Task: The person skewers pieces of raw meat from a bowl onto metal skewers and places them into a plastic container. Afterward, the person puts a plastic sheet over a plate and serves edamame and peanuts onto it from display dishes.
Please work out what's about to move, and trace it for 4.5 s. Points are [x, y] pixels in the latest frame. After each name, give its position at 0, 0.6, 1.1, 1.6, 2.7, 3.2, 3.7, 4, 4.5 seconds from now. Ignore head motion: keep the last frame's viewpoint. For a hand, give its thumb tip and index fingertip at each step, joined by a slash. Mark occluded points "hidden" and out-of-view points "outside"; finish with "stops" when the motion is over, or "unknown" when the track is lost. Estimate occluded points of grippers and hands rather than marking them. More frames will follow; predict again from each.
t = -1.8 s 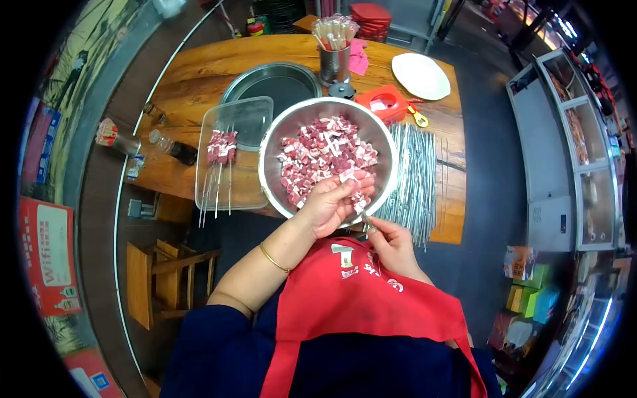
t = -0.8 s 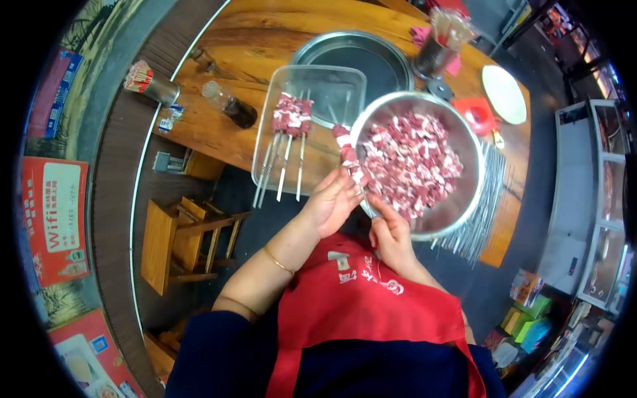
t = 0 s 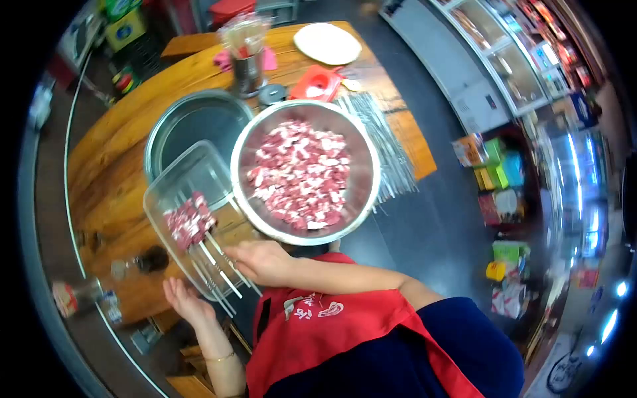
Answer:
metal skewer with meat: [215, 242] hidden hidden [209, 219] stops
metal skewer with meat: hidden hidden [396, 138] [403, 143] [338, 188] [345, 189] [354, 184] [358, 181] [352, 186]
raw meat piece: hidden hidden hidden hidden [282, 154] [304, 148] [321, 144] [324, 140] [323, 154]
left hand: [176, 282]/[166, 279] [287, 190]/[254, 194] [307, 194]/[277, 187] [265, 161]/[262, 159] [289, 157]/[282, 163] [297, 147]/[313, 137] [309, 143]/[325, 140] [319, 139]/[328, 134] [310, 146]/[320, 144]
right hand: [243, 264]/[230, 246] [404, 140]/[405, 141] [396, 143]/[397, 144] [410, 163]/[411, 164] [371, 232]/[363, 229] [389, 231]/[382, 226] [393, 225]/[384, 219] [396, 223]/[386, 216] [391, 229]/[380, 225]

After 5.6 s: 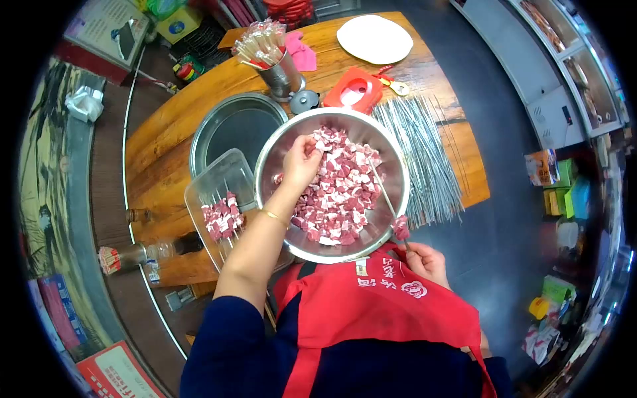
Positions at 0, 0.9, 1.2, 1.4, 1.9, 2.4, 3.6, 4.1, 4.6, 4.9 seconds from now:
metal skewer with meat: [392, 209] [358, 204] [356, 207] [358, 209] [392, 205] [401, 191] [385, 202] [355, 204] [344, 208] [345, 211]
raw meat piece: [401, 230] [379, 232] [377, 234] [376, 235] [398, 223] [411, 216] [398, 227] [376, 228] [368, 236] [369, 237]
raw meat piece: [313, 147] [323, 159] [323, 161] [328, 166] [392, 203] [403, 197] [389, 209] hidden hidden hidden
raw meat piece: hidden hidden hidden hidden hidden hidden [331, 134] [308, 159] [297, 164] [305, 167]
left hand: [319, 149]/[317, 144] [310, 152]/[321, 150] [315, 153]/[325, 156] [320, 156]/[328, 160] [388, 196]/[394, 198] [332, 161]/[332, 155] [331, 136]/[329, 131] [305, 157]/[307, 150] [294, 166]/[294, 155] [297, 168]/[306, 158]
right hand: [408, 252]/[400, 247] [395, 251]/[386, 242] [391, 255]/[382, 246] [388, 256]/[379, 248] [404, 244]/[395, 241] [417, 236]/[409, 231] [410, 248]/[403, 240] [394, 247]/[385, 239] [384, 255]/[375, 247] [386, 259]/[376, 249]

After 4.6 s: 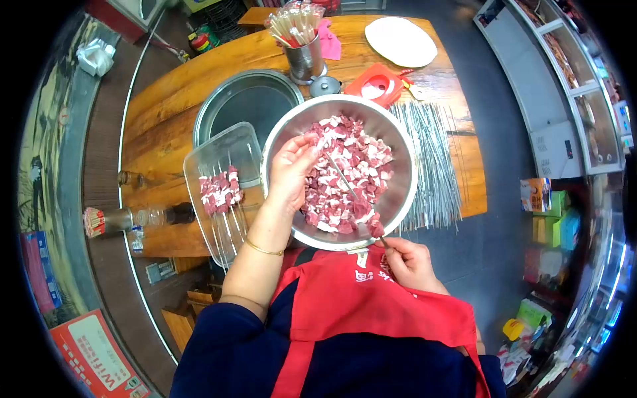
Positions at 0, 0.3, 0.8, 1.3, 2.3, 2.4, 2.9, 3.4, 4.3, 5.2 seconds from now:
metal skewer with meat: [356, 197] [359, 200] [354, 197] [356, 197] [415, 172] [445, 173] [376, 192] [365, 195] [364, 199] [351, 199]
raw meat piece: [376, 228] [377, 230] [376, 231] [374, 225] [418, 178] [446, 176] [388, 215] [385, 229] [385, 232] [375, 233]
raw meat piece: hidden hidden hidden hidden [416, 162] [448, 161] hidden hidden hidden hidden
raw meat piece: [317, 145] [326, 149] [318, 150] [325, 152] [410, 145] [449, 147] hidden hidden hidden hidden
raw meat piece: hidden hidden hidden hidden hidden hidden [326, 161] [327, 145] [320, 150] [317, 153]
left hand: [313, 147]/[314, 136] [318, 149]/[327, 141] [313, 147]/[321, 143] [322, 147]/[330, 149] [347, 163]/[354, 167] [327, 154]/[336, 158] [328, 166]/[322, 161] [320, 140]/[333, 141] [318, 143]/[323, 142] [311, 145]/[318, 149]
right hand: [390, 250]/[382, 240] [392, 253]/[382, 243] [391, 255]/[382, 244] [385, 244]/[377, 234] [420, 200]/[410, 195] [440, 193]/[431, 187] [401, 234]/[394, 227] [397, 250]/[390, 239] [396, 250]/[391, 238] [388, 257]/[380, 245]

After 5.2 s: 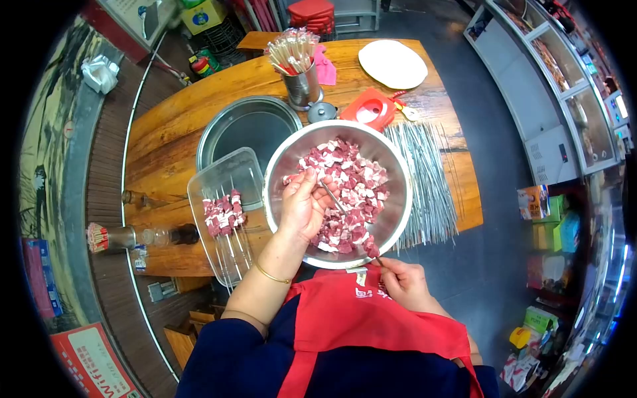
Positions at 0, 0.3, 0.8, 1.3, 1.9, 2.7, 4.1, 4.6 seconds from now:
metal skewer with meat: [348, 219] [350, 217] [354, 219] [363, 225] [376, 222] [236, 251] hidden hidden
raw meat piece: [372, 250] [371, 248] [373, 250] [378, 252] [384, 232] [252, 245] hidden hidden
raw meat piece: [316, 177] [317, 176] [320, 173] [344, 174] [372, 189] hidden hidden hidden
left hand: [309, 169]/[316, 173] [311, 170]/[318, 173] [314, 167]/[321, 169] [336, 168]/[342, 171] [370, 178]/[377, 179] [227, 231]/[242, 214] [305, 175]/[305, 169] [337, 180]/[338, 175]
right hand: [385, 272]/[377, 260] [384, 269]/[377, 258] [384, 271]/[378, 259] [384, 273]/[378, 263] [386, 257]/[379, 248] [292, 269]/[286, 263] [420, 200]/[422, 202] [418, 199]/[422, 198]

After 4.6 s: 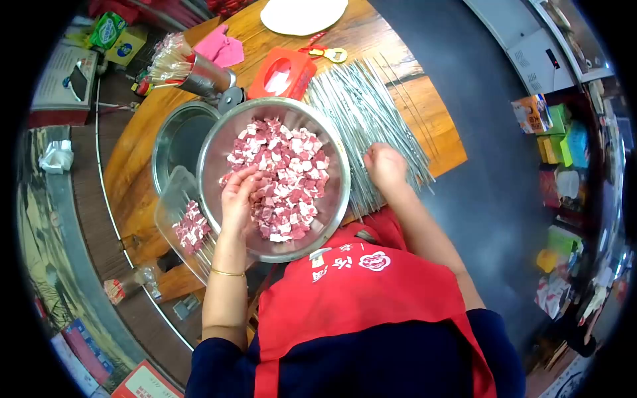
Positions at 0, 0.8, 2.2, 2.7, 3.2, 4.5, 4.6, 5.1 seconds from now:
bare metal skewer: hidden [363, 135] [259, 247] [255, 246] [421, 115] hidden hidden hidden
metal skewer with meat: hidden hidden hidden hidden hidden [253, 238] [242, 247] [252, 251]
raw meat piece: hidden [263, 165] [200, 219] [203, 221] [205, 219] [200, 214] [200, 216] [219, 225]
left hand: [251, 176]/[254, 168] [266, 175]/[266, 166] [193, 224]/[197, 215] [196, 222]/[199, 216] [198, 217]/[201, 211] [192, 214]/[198, 208] [192, 215]/[198, 210] [210, 223]/[219, 219]
right hand: [368, 157]/[373, 154] [365, 152]/[366, 146] [299, 283]/[289, 277] [293, 276]/[284, 269] [431, 129]/[431, 122] [305, 279]/[294, 270] [300, 280]/[288, 270] [301, 283]/[292, 273]

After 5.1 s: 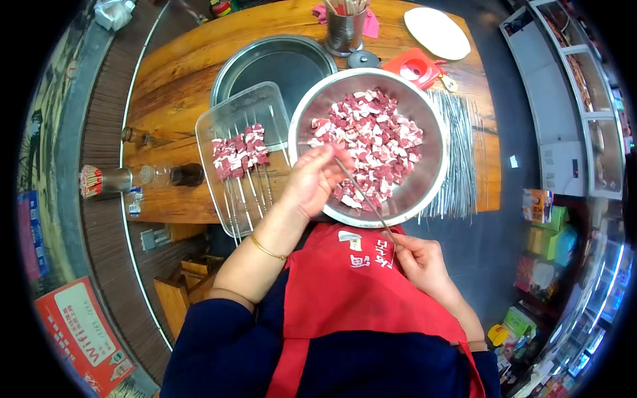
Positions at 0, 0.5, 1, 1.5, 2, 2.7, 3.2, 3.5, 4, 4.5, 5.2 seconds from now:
metal skewer with meat: [364, 197] [413, 176] [409, 187] [379, 187] [375, 189] [447, 163] [453, 177] [447, 170] [439, 175] [438, 180] [363, 192]
raw meat piece: [337, 155] [420, 200] [418, 208] [393, 215] [389, 219] [448, 190] [454, 197] [449, 192] [444, 200] [442, 208] [385, 225]
fatty meat piece: hidden hidden [355, 140] [346, 134] [343, 136] [449, 180] [454, 186] [448, 182] [443, 189] [442, 197] hidden
raw meat piece: hidden hidden hidden hidden hidden hidden hidden hidden [381, 107] [383, 113] [318, 125]
left hand: [329, 148]/[340, 149] [325, 130]/[325, 130] [353, 145]/[354, 137] [332, 127]/[347, 131] [336, 127]/[342, 131] [386, 138]/[390, 133] [377, 105]/[378, 103] [377, 114]/[374, 108] [386, 113]/[380, 105] [384, 117]/[383, 120] [312, 121]/[315, 120]
right hand: [400, 247]/[392, 235] [427, 231]/[417, 224] [428, 234]/[420, 227] [410, 243]/[402, 230] [404, 248]/[398, 233] [448, 217]/[441, 208] [456, 221]/[449, 213] [453, 217]/[446, 210] [449, 225]/[442, 217] [447, 235]/[442, 225] [396, 254]/[388, 242]

